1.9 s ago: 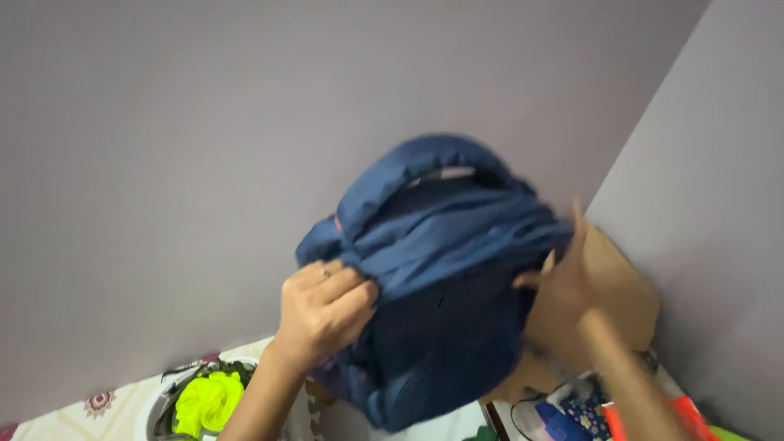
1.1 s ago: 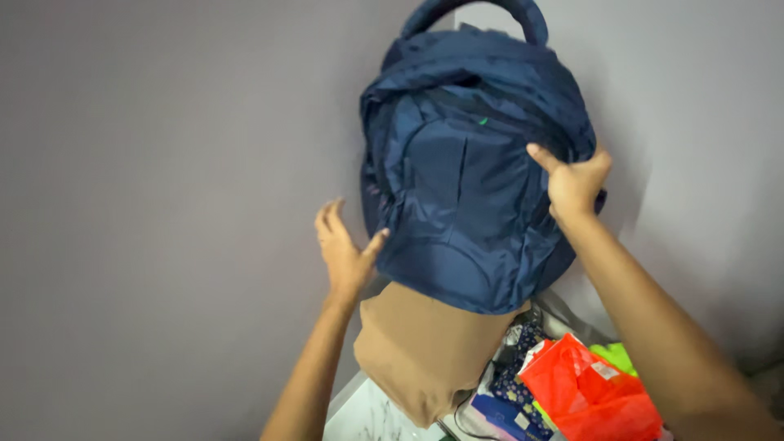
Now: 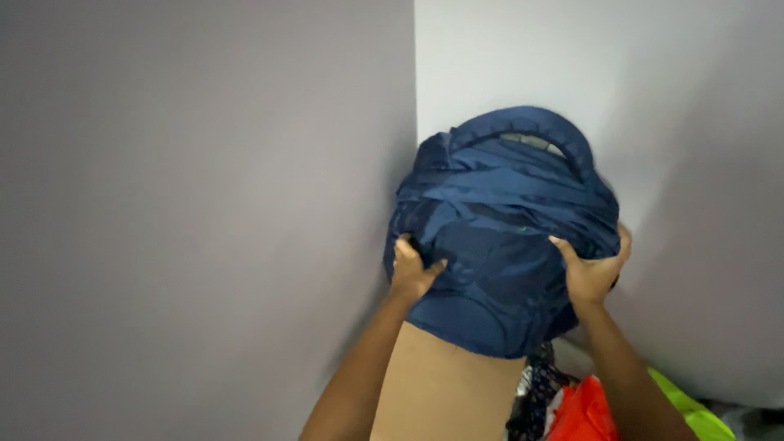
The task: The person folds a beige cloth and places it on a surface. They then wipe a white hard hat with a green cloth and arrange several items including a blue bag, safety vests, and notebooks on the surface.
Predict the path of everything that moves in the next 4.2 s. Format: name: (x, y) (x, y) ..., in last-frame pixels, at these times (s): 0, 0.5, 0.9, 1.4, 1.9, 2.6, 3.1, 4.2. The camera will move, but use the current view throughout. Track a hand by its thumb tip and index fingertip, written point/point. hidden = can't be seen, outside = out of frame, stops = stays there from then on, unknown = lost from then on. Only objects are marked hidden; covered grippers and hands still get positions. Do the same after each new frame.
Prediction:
navy blue backpack: (505, 235) (504, 249) (512, 245) (517, 246) (517, 254) (524, 309) stops
left hand: (445, 263)/(406, 233) (435, 247)/(403, 226) (470, 233)/(418, 165) (473, 224)/(473, 144) (480, 250)/(468, 152) (455, 330)/(396, 282) outside outside
right hand: (552, 238)/(612, 220) (554, 277)/(636, 253) (562, 266)/(650, 221) (563, 254)/(636, 214) (576, 291)/(678, 248) (551, 364)/(594, 350) outside outside

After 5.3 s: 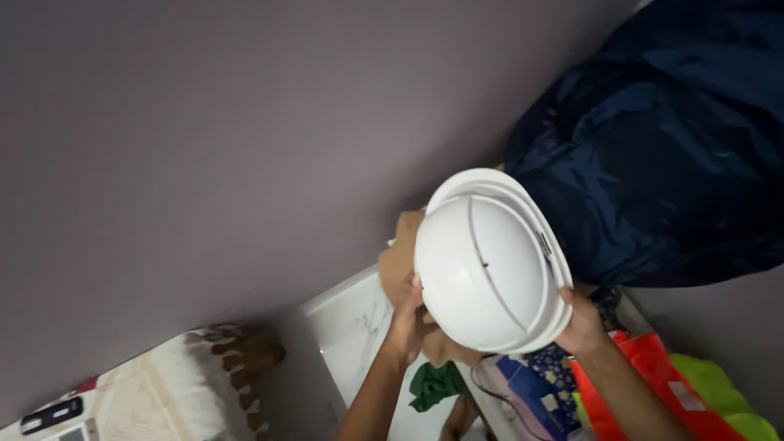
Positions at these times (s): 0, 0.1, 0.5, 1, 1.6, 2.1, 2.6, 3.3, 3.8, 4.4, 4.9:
white hard hat: (492, 261) (499, 250) (495, 237) (508, 220) (504, 228) hidden hidden (523, 272) (492, 214) (494, 212) (494, 205)
green cloth: (435, 385) (435, 385) (435, 385) (435, 385) (435, 385) (435, 385) (429, 344) (401, 372) (474, 214) (462, 195) (472, 190)
left hand: (412, 279)/(420, 270) (431, 264)/(429, 258) (452, 256)/(434, 247) (514, 235)/(462, 188) (533, 246)/(477, 186) (408, 369)/(388, 357) (419, 379)/(402, 362) (425, 370)/(416, 356) (501, 237)/(482, 202) (469, 187)/(455, 163) (475, 189)/(468, 166)
right hand: (564, 287)/(536, 278) (572, 273)/(540, 260) (560, 243)/(533, 236) (536, 248)/(576, 197) (515, 280)/(575, 235) (465, 386)/(483, 358) (434, 357)/(435, 350) (427, 376)/(420, 360) (524, 194)/(524, 167) (517, 194)/(526, 173) (522, 189)/(532, 168)

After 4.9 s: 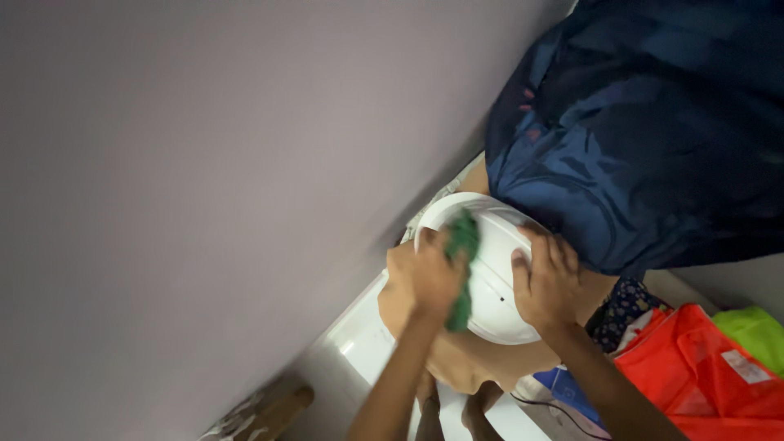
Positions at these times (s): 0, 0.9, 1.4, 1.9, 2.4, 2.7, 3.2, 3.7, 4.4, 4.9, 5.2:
white hard hat: (488, 267) (494, 259) (484, 258) (487, 258) (491, 259) (484, 259) (479, 259) (485, 266) (479, 254) (477, 246) (482, 252)
green cloth: (462, 263) (466, 230) (524, 206) (456, 197) (426, 192) (422, 212) (388, 250) (406, 206) (419, 223) (469, 229) (465, 236)
left hand: (464, 252)/(452, 228) (462, 230)/(452, 201) (492, 234)/(493, 198) (439, 201)/(444, 175) (435, 203)/(445, 183) (415, 238)/(417, 217) (414, 290)/(412, 271) (448, 195)/(445, 199) (425, 262)/(417, 239) (484, 300)/(476, 273) (465, 286)/(462, 260)
right hand: (516, 253)/(521, 228) (527, 254)/(527, 222) (520, 255)/(537, 227) (518, 255)/(538, 233) (519, 254)/(537, 236) (519, 253)/(535, 232) (516, 253)/(530, 234) (517, 257)/(531, 240) (519, 249)/(532, 231) stops

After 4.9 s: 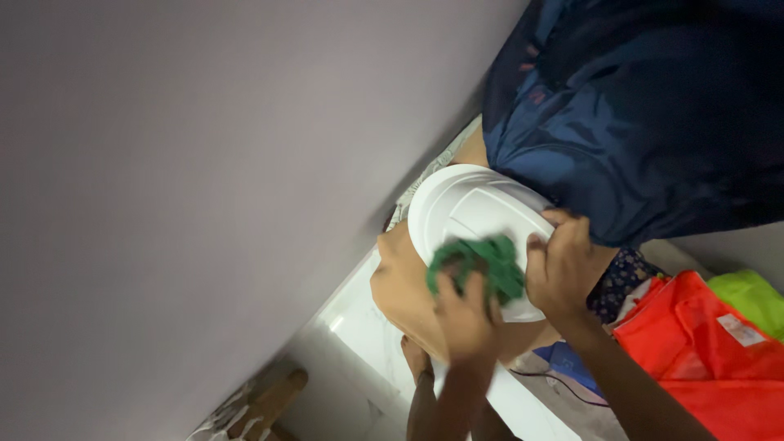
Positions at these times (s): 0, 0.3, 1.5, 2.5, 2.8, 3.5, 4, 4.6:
white hard hat: (483, 238) (491, 244) (482, 236) (510, 237) (508, 246) (506, 236) (504, 248) (506, 244)
green cloth: (478, 266) (461, 261) (493, 280) (520, 301) (485, 255) (505, 306) (464, 261) (558, 341)
left hand: (492, 299)/(483, 270) (471, 284)/(467, 257) (520, 308)/(526, 281) (537, 328)/(550, 312) (475, 251)/(475, 223) (513, 333)/(521, 310) (463, 272)/(455, 246) (531, 337)/(522, 296)
right hand: (534, 236)/(546, 224) (538, 240)/(545, 224) (542, 213)/(537, 199) (545, 210)/(546, 198) (557, 205)/(547, 197) (564, 206)/(550, 197) (554, 207)/(547, 198) (593, 242)/(559, 227)

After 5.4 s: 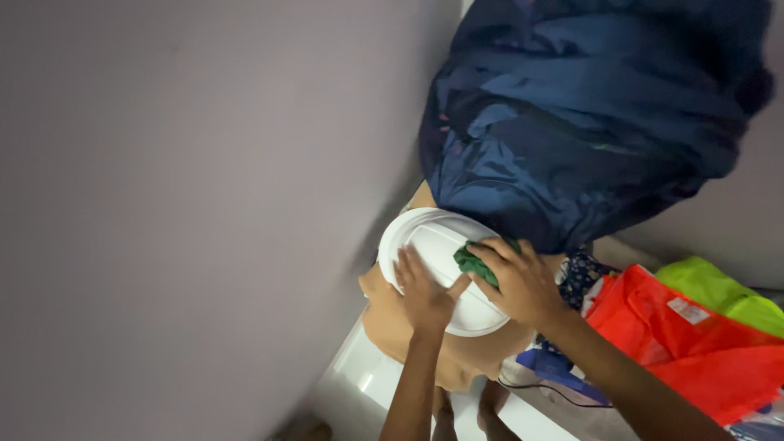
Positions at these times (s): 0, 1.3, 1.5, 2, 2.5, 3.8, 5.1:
white hard hat: (447, 271) (456, 258) (462, 259) (467, 259) (464, 263) (433, 306) (413, 282)
green cloth: (480, 262) (462, 216) (438, 201) (530, 258) (521, 263) (403, 303) (472, 260)
left hand: (473, 277)/(405, 245) (486, 276)/(410, 240) (485, 276)/(411, 239) (482, 272)/(408, 241) (478, 275)/(405, 244) (357, 362)/(348, 355) (447, 239)/(431, 215)
right hand: (479, 280)/(473, 250) (459, 221)/(465, 205) (434, 200)/(439, 184) (522, 243)/(526, 232) (519, 245)/(525, 237) (364, 337)/(358, 321) (466, 277)/(474, 253)

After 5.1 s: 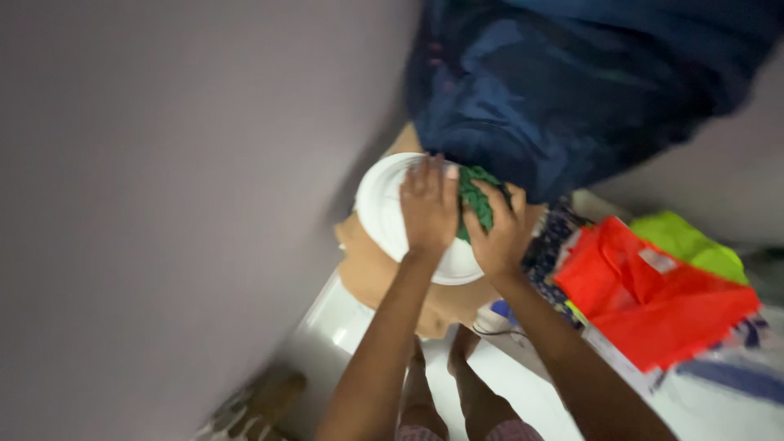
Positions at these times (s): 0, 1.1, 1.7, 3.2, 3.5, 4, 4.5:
navy blue backpack: (576, 86) (576, 86) (576, 86) (576, 86) (576, 86) (576, 86) (574, 66)
white hard hat: (423, 218) (457, 191) (448, 224) (496, 236) stops
green cloth: (478, 198) (459, 233) (557, 327) (500, 385) (460, 408) (473, 364) (473, 364)
left hand: (453, 178)/(436, 157) (431, 165)/(410, 150) (421, 217)/(399, 192) (529, 427)/(512, 404) outside/(455, 439) (411, 416)/(404, 393) (411, 339)/(399, 324)
right hand: (471, 215)/(480, 191) (485, 212)/(495, 207) (599, 323)/(610, 309) (563, 375)/(548, 355) outside/(487, 423) (528, 267)/(543, 246) (596, 57)/(634, 24)

